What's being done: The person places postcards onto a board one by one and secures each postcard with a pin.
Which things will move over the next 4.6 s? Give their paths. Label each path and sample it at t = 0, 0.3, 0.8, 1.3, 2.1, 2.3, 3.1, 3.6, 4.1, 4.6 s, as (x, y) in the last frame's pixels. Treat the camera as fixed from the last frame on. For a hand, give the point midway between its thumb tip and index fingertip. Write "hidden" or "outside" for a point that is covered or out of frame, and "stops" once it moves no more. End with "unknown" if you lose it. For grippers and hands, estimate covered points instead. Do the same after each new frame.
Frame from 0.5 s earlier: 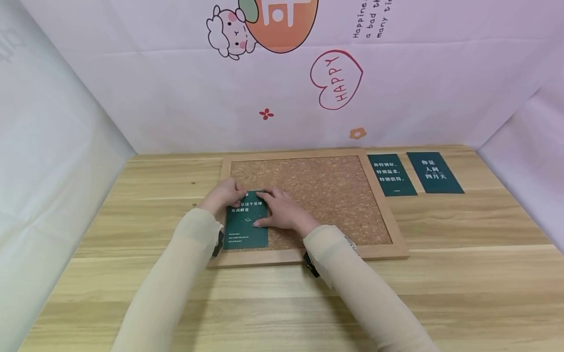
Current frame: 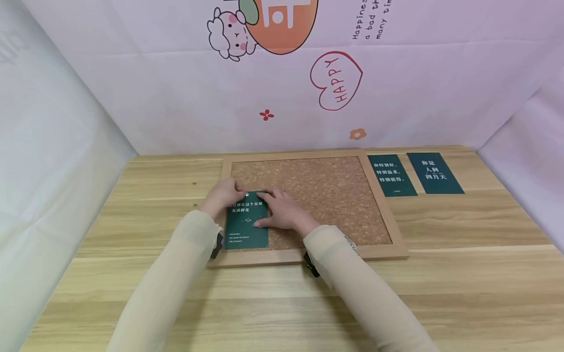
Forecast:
left hand: (249, 194) (243, 191) (235, 184) stops

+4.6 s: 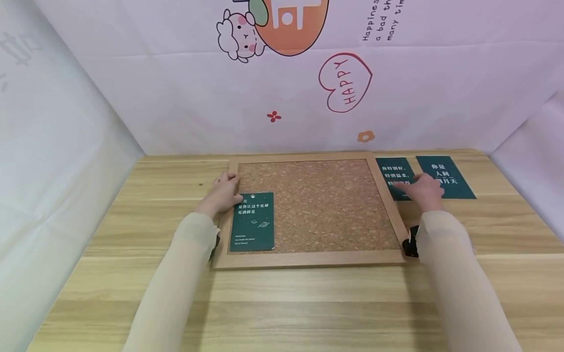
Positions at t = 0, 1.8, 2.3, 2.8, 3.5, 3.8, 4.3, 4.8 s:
green postcard with three lines of white text (你特别好): (400, 178) (400, 175) hidden hidden (420, 167) (406, 153) (372, 154) (344, 168)
right hand: (411, 182) (429, 179) unknown

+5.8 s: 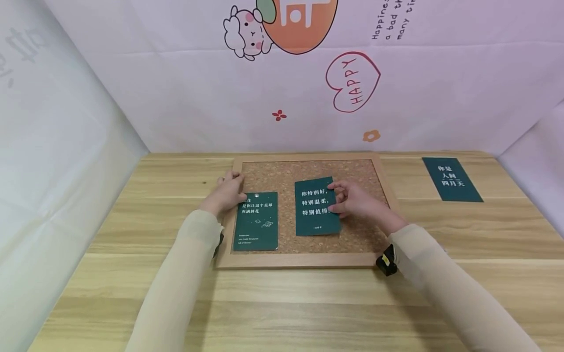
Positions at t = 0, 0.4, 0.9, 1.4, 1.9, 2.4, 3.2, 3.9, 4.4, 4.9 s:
green postcard with three lines of white text (你特别好): (316, 206) (314, 214) stops

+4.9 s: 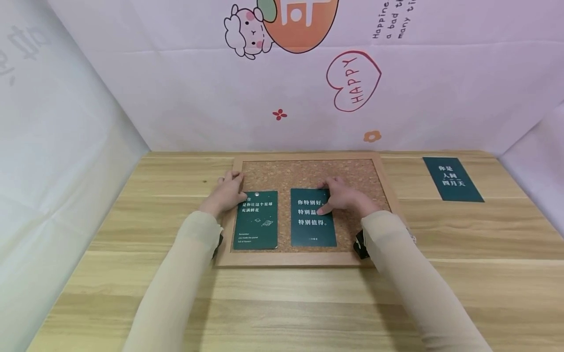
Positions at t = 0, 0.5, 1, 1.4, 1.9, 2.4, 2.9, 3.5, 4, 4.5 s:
left hand: (249, 182) (248, 182) (235, 181) (213, 182) (211, 185) (212, 187) stops

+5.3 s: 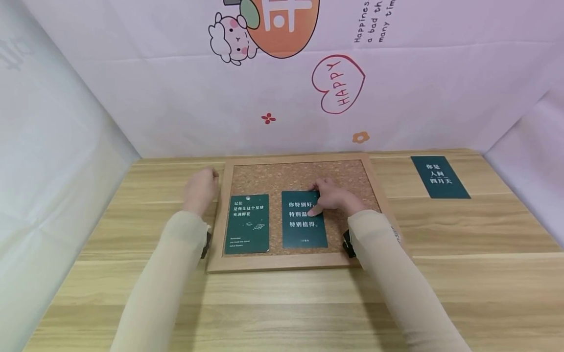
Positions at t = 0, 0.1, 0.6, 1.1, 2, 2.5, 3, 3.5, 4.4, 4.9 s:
small metal thumbtack: hidden hidden hidden (278, 175) (300, 186) (301, 190) stops
left hand: (223, 177) (228, 175) (251, 174) (281, 175) (305, 185) stops

